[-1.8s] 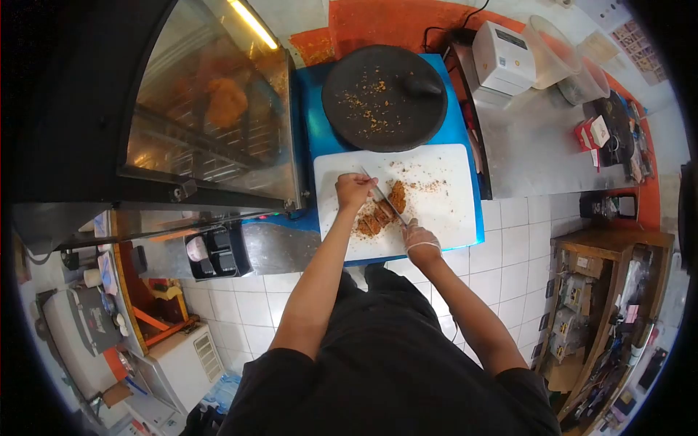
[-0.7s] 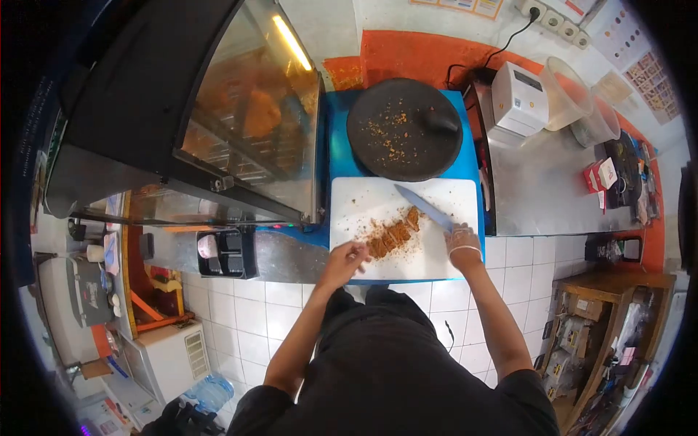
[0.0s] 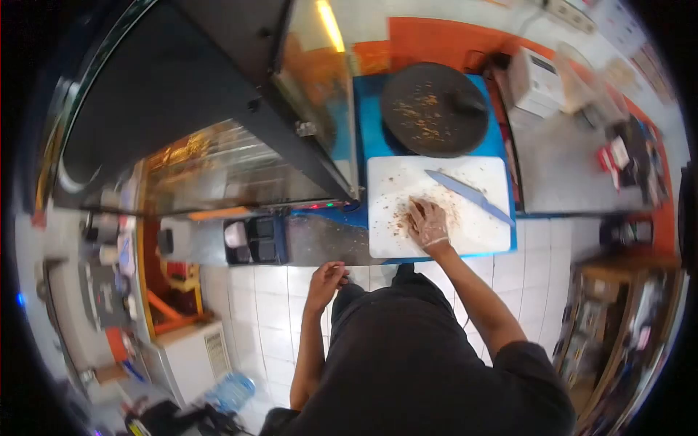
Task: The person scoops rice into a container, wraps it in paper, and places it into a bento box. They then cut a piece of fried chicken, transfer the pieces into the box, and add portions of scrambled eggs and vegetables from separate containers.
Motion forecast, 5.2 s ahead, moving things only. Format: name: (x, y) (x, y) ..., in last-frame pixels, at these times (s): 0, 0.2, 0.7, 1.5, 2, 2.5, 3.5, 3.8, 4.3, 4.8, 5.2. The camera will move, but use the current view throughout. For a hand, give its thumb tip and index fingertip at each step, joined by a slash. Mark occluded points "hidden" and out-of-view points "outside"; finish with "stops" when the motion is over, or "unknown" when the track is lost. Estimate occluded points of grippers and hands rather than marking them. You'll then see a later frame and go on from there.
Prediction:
fried chicken cutlet: (418, 216) (427, 212) (316, 245) (229, 260) (231, 260) (240, 257) stops
left hand: (341, 267)/(343, 264) (317, 274)/(319, 269) (241, 281)/(244, 275) (227, 277)/(218, 266) (225, 262)/(221, 256) (229, 264)/(221, 253) (235, 264)/(217, 249) (232, 265)/(220, 251) (233, 259)/(220, 247) (228, 268)/(213, 257) (305, 274)/(296, 242)
right hand: (410, 225)/(412, 205) (422, 210)/(424, 198) (305, 235)/(312, 225) (227, 267)/(221, 246) (228, 264)/(228, 250) (239, 250)/(243, 243) (237, 250)/(242, 244) (252, 254)/(254, 248) (247, 258)/(246, 249) (261, 240)/(270, 235) (317, 224)/(336, 212)

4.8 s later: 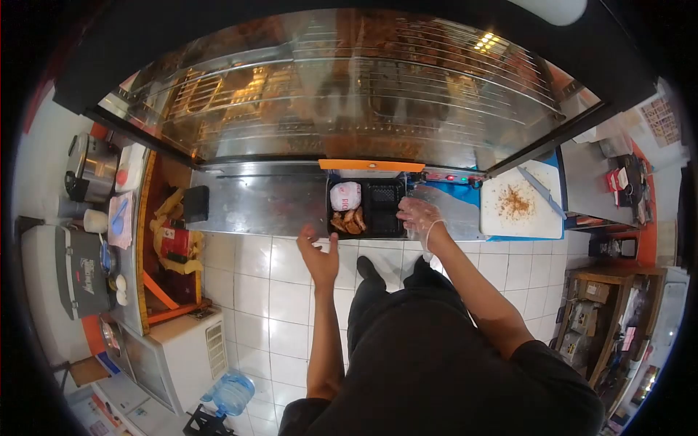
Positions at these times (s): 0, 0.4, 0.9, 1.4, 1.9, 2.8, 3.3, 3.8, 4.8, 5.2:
fried chicken cutlet: (348, 222) (348, 222) (348, 222) (348, 222) (348, 222) (348, 222) (349, 232) (407, 283) (594, 189) (588, 178)
black bento box with orange lid: (366, 207) (366, 207) (366, 207) (366, 207) (366, 207) (365, 206) (372, 212) (471, 266) (630, 184) (622, 173)
short order ticket: (551, 10) (551, 10) (551, 10) (551, 10) (551, 10) (435, 185) (423, 258) (487, 270) (609, 204) (602, 194)
left hand: (345, 237)/(320, 222) (495, 233)/(504, 200) (547, 202)/(554, 186) (519, 202)/(516, 178) (428, 260)/(418, 240) (329, 212)/(326, 204) (333, 214)/(330, 212) (391, 267)/(396, 258) (596, 174)/(591, 176) (591, 167)/(581, 166)
right hand: (405, 204)/(404, 200) (477, 193)/(474, 187) (539, 206)/(535, 194) (555, 225)/(556, 213) (530, 144)/(528, 132) (448, 199)/(450, 178) (408, 235)/(411, 232) (492, 277)/(495, 264) (611, 214)/(615, 207) (608, 196)/(609, 194)

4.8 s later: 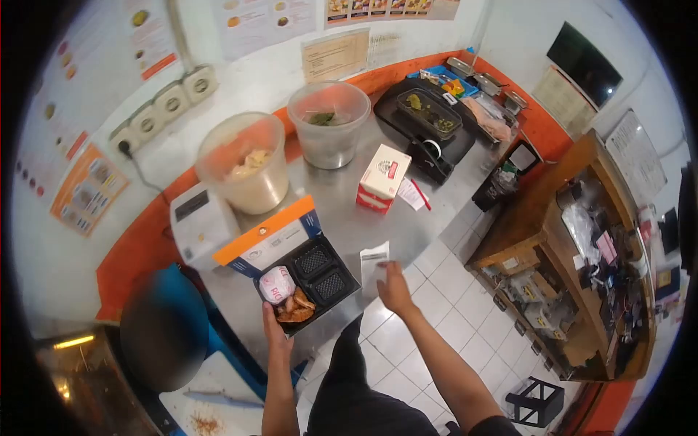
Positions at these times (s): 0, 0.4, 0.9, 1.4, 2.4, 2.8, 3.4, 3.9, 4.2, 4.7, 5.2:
fried chicken cutlet: (296, 308) (309, 263) hidden hidden hidden hidden hidden hidden hidden hidden hidden
black bento box with orange lid: (306, 282) (312, 239) hidden hidden hidden (590, 259) stops
short order ticket: (374, 265) (361, 246) hidden hidden hidden hidden hidden hidden hidden hidden hidden
left hand: (264, 304)/(276, 296) (286, 258)/(284, 261) (455, 214)/(439, 208) (563, 214)/(559, 210) (580, 316)/(577, 316) (544, 360)/(542, 360) (567, 331)/(563, 327) (552, 342)/(547, 336) (543, 344)/(537, 339) (566, 341)/(559, 336) (554, 341)/(546, 337)
right hand: (381, 288)/(382, 268) (369, 244)/(373, 233) (479, 240)/(476, 235) (529, 352)/(528, 351) (610, 295)/(613, 292) (609, 316)/(613, 314) (609, 334)/(612, 334) (610, 337)/(612, 336) (610, 337)/(612, 336) (617, 320)/(618, 320) (621, 278)/(621, 276)

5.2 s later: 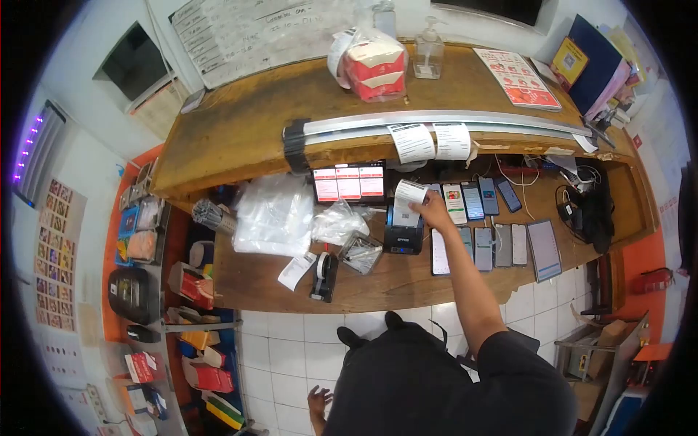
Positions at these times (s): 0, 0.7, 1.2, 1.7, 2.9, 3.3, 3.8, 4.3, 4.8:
long printed receipt: (409, 202) (399, 206) (400, 204) (399, 207) (380, 254) (397, 274) (423, 203) (356, 168) (342, 145)
torn-off receipt stub: hidden hidden hidden hidden hidden hidden (322, 234) (338, 240) (338, 259)
left hand: (323, 390)/(317, 385) (276, 379)/(274, 375) (302, 378)/(301, 373) (290, 371)/(286, 364) (346, 273)/(347, 259) (390, 257)/(387, 250) (331, 211)/(332, 207) (335, 196)/(341, 200) (336, 235)/(322, 215)
right hand: (410, 205)/(411, 197) (407, 213)/(408, 208) (407, 214)/(410, 208) (401, 220)/(404, 214) (422, 234)/(428, 219) (402, 261)/(400, 247) (429, 192)/(429, 190) (378, 137)/(371, 126) (361, 144)/(357, 133)

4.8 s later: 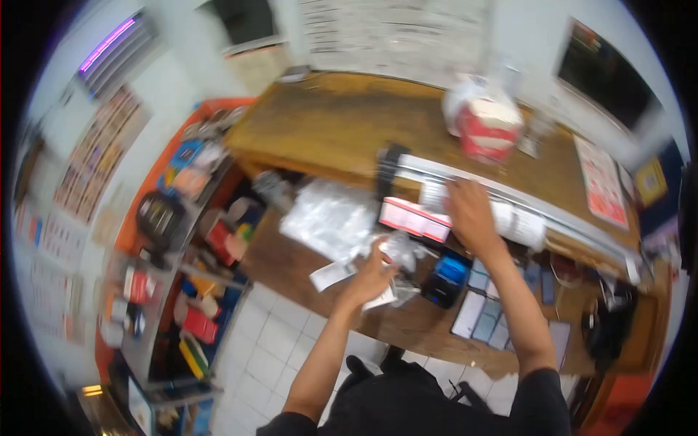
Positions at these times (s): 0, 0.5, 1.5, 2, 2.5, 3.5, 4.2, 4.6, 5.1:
torn-off receipt stub: (382, 293) (232, 405) hidden hidden hidden hidden hidden hidden hidden
left hand: (390, 271)/(385, 246) (221, 412)/(217, 408) unknown
right hand: (451, 203)/(451, 190) (305, 266)/(319, 246) (190, 404)/(193, 402) (154, 415)/(155, 415) outside outside (148, 312)/(151, 312) (176, 227)/(179, 233) (171, 219)/(169, 228)

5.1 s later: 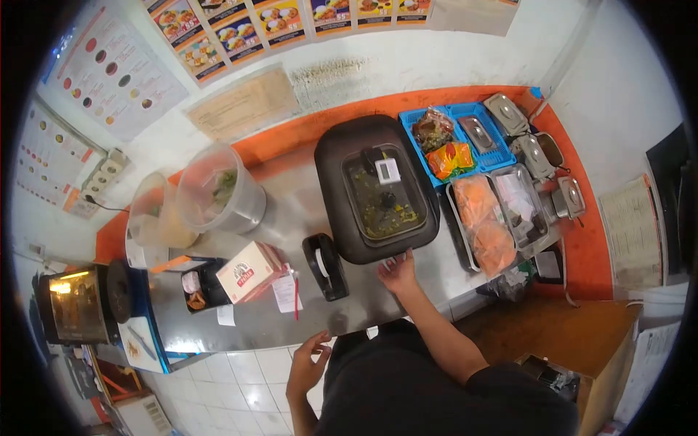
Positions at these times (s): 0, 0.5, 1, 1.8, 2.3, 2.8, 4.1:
black mesh food cover: (377, 189) (369, 97) stops
small serving scoop: hidden (382, 202) (388, 200) (381, 184) (381, 167) (385, 170) (379, 230)
left hand: (329, 350)/(326, 332) (361, 315)/(358, 292) (388, 270)/(364, 250) (382, 250)/(354, 233) (383, 247)/(354, 234) (391, 247)/(358, 233) (386, 250)/(359, 232)
right hand: (411, 246)/(394, 250) (381, 172)/(381, 171) (377, 208)/(386, 215) (383, 191)/(388, 190) (388, 181)/(387, 178) (390, 184)/(391, 183) (393, 224)/(391, 224)

